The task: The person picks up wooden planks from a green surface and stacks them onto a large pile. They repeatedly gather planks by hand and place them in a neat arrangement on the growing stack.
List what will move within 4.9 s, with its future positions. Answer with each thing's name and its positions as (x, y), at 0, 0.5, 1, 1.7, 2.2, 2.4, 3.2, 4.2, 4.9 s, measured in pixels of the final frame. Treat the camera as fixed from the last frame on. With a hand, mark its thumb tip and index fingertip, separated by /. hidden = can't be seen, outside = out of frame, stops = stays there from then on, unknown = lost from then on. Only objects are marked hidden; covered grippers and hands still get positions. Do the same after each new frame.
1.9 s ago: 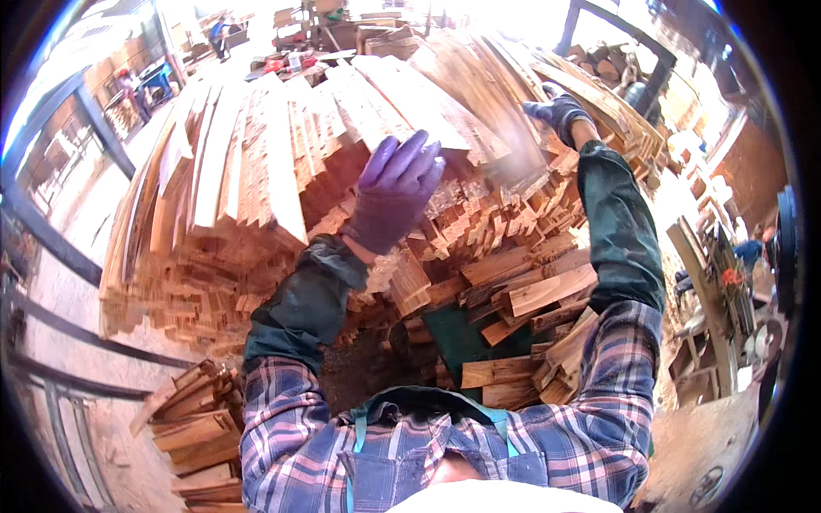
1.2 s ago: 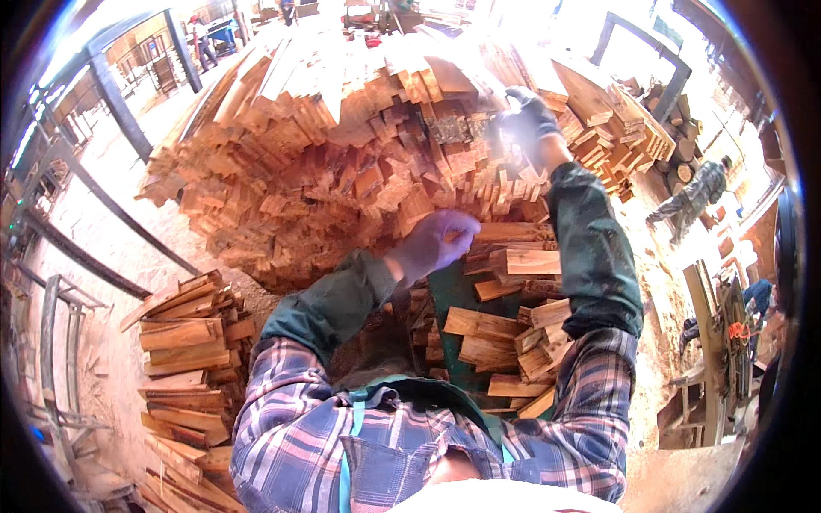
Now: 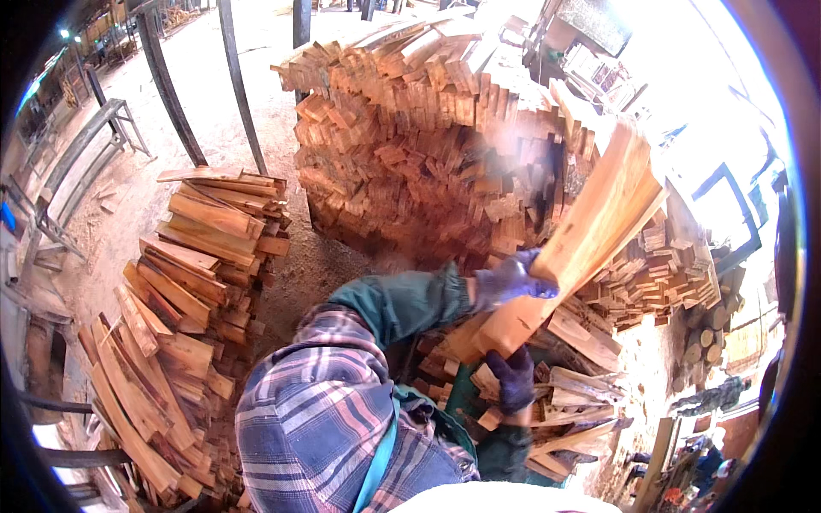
pair of wide pale planks: (577, 237) (240, 127) (199, 228) (201, 125) hidden hidden hidden hidden hidden
bunch of mixed wooden slats: hidden hidden hidden hidden hidden (568, 337) (595, 388) (586, 377) (571, 408)
left hand: (554, 284)/(558, 266) (265, 162)/(264, 156) (201, 223)/(196, 232) (320, 59)/(315, 46) (336, 76)/(334, 64) (416, 221)/(428, 216) (542, 405)/(560, 384) (575, 307)/(575, 311) (587, 378)/(593, 377)
right hand: (497, 350)/(505, 329) (484, 40)/(496, 24) (424, 39)/(433, 31) (461, 45)/(458, 37) (386, 88)/(397, 72) (449, 263)/(462, 262) (564, 417)/(558, 420) (555, 382)/(557, 408) outside

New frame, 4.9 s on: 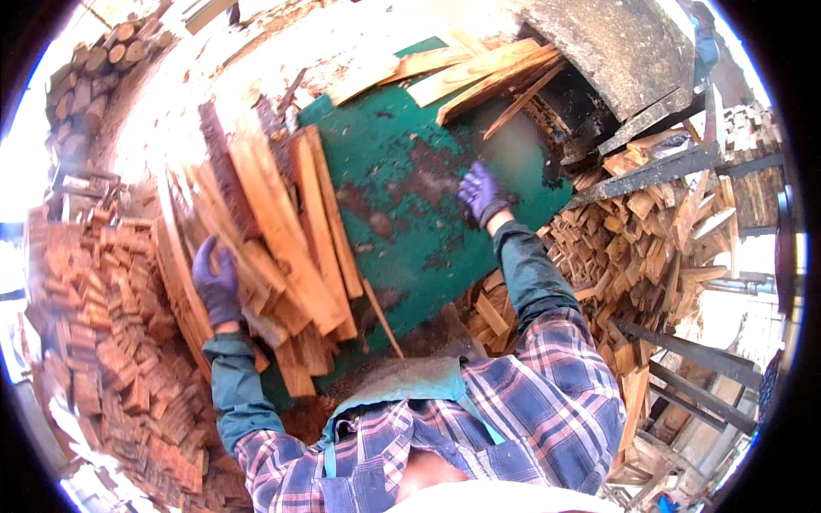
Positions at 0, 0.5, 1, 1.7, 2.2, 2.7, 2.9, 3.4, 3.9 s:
bark-edged plank bundle: (500, 85) (512, 76) (446, 138) (305, 187) (542, 156) (541, 144) (530, 141) (387, 195) (280, 283)
pair of thin light planks: (472, 71) (472, 71) (472, 71) (472, 71) (484, 42) (469, 90) (481, 110) (339, 113) (178, 234)
left hand: (226, 249)/(216, 239) (481, 112)/(463, 103) (438, 218)/(419, 217) (340, 277)/(322, 262) (470, 78)/(456, 45) (475, 70)/(459, 55) (449, 96)/(440, 88) (377, 181)/(369, 186) (201, 264)/(170, 258)
right hand: (476, 161)/(469, 166) (523, 74)/(507, 84) (449, 141)/(440, 148) (316, 200)/(314, 188) (540, 161)/(534, 170) (533, 163)/(533, 167) (521, 148)/(522, 148) (374, 174)/(364, 181) (251, 233)/(255, 245)

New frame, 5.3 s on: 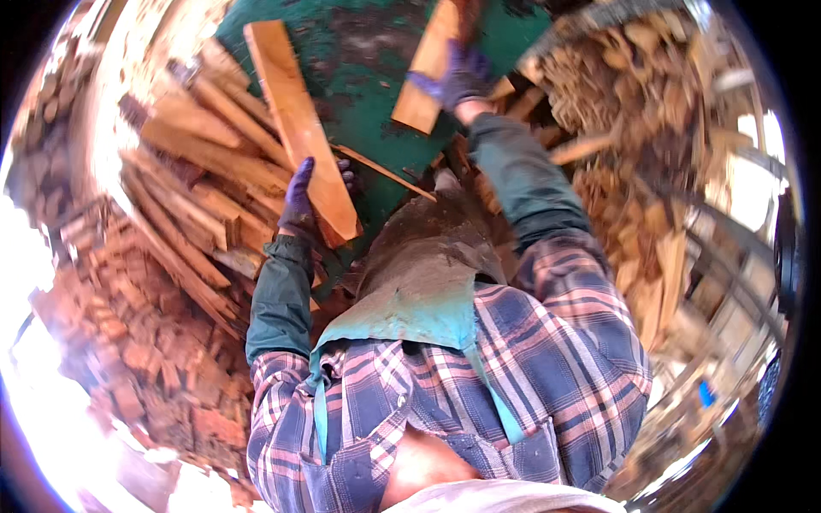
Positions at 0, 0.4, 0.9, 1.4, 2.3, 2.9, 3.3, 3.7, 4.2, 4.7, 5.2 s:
bark-edged plank bundle: (436, 58) (396, 19) (503, 189) (489, 175) (471, 160) (615, 202) (659, 67) hidden hidden hidden hidden
wide orange planks with angled end: (301, 128) (301, 130) (300, 136) (238, 213) (242, 201) (281, 176) (284, 198) (309, 171) (481, 57) (477, 52) (487, 94)
small stack of flat tan planks: hidden hidden hidden hidden hidden outside outside outside outside outside (308, 132)
left hand: (308, 159)/(345, 160) (307, 146)/(334, 153) (302, 158)/(320, 161) (254, 233)/(257, 230) (268, 232)/(262, 235) (286, 205)/(312, 206) (315, 216)/(329, 212) (353, 227)/(346, 210) (336, 85)/(308, 36) (294, 17)/outside (311, 59)/(304, 60)
right hand: (416, 77)/(454, 40) (417, 86)/(455, 54) (478, 227)/(495, 220) (446, 163)/(454, 160) (475, 177)/(484, 176) (591, 276)/(594, 257) (755, 174)/(750, 162) (532, 156)/(504, 145) (477, 47)/(466, 46) (475, 41)/(475, 52) (523, 67)/(496, 65)

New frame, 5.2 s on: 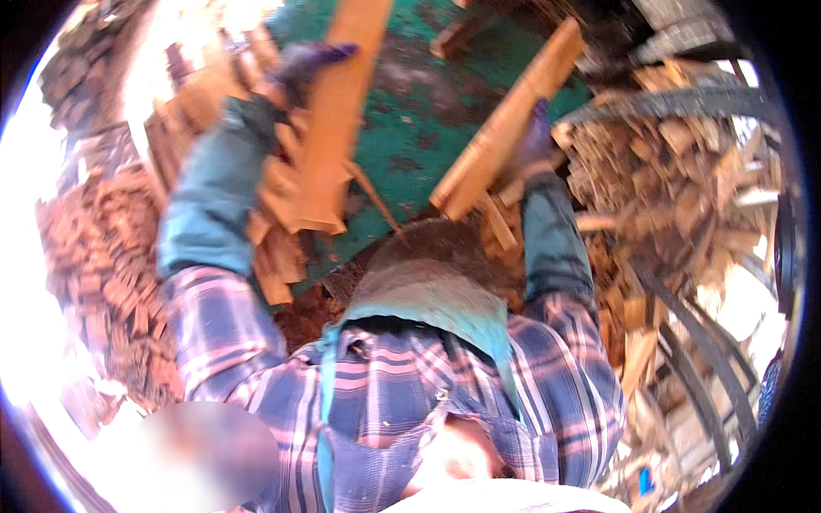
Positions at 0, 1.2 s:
small stack of flat tan planks: (337, 109) (360, 121)
left hand: (356, 49)/(351, 48) (360, 114)/(346, 101)
right hand: (547, 100)/(524, 93) (601, 212)/(589, 196)

